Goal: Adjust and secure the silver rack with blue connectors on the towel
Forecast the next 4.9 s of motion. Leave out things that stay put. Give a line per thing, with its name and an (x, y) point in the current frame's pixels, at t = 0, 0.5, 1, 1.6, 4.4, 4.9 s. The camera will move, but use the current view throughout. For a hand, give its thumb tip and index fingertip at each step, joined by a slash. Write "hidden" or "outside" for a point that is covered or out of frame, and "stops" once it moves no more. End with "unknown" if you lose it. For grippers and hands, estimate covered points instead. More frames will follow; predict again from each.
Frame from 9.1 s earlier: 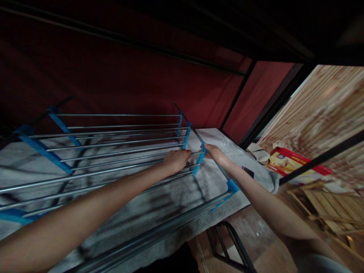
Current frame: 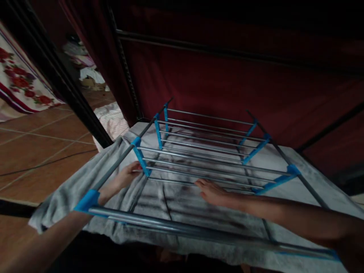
silver rack with blue connectors: (202, 165) (204, 160) (203, 160) (204, 159) (219, 175) (219, 173)
right hand: (202, 193)/(194, 188) (190, 186)/(187, 184) (191, 185)/(186, 181) (190, 185)/(187, 181) outside/(324, 222) outside/(323, 218)

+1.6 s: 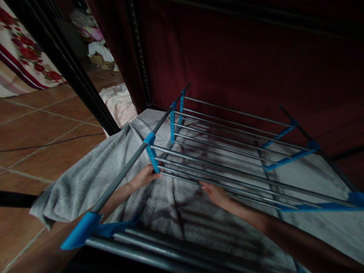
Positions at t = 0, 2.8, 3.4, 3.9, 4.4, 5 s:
silver rack with blue connectors: (221, 161) (257, 196) (251, 189) (254, 189) (244, 192) (241, 210)
left hand: (163, 176)/(163, 174) outside outside outside outside outside
right hand: (203, 189)/(199, 183) outside outside outside outside outside

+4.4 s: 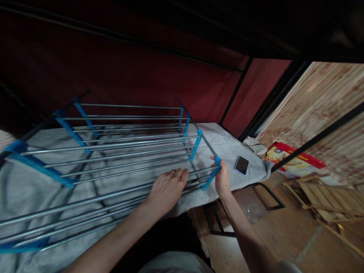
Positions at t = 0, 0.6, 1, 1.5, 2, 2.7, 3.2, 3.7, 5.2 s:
silver rack with blue connectors: (139, 158) (133, 168) (141, 164) (142, 161) (140, 162) (142, 164) (137, 168) (136, 165) (138, 157)
left hand: (179, 180)/(187, 175) (121, 257)/(134, 244) (34, 261)/(26, 249) (48, 251)/(49, 245) (47, 250)/(50, 247) (41, 257)/(46, 244) outside/(1, 227) outside unknown
right hand: (224, 162)/(213, 160) (211, 201)/(209, 193) (118, 236)/(108, 228) (118, 227)/(102, 225) (117, 227)/(99, 224) (113, 234)/(95, 229) (89, 222)/(83, 212) (92, 221)/(85, 213) (88, 217)/(86, 216)

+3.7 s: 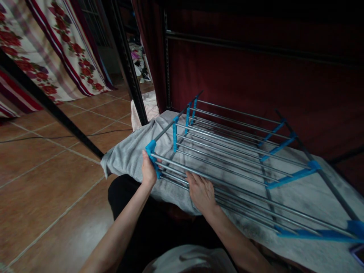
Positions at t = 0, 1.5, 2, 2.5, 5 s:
silver rack with blue connectors: (223, 159) (227, 153) (228, 154) (227, 154) (231, 149)
right hand: (190, 181)/(185, 173) (193, 178)/(189, 176) (195, 179)/(190, 177) (193, 179)/(189, 172) (312, 226)/(310, 220)

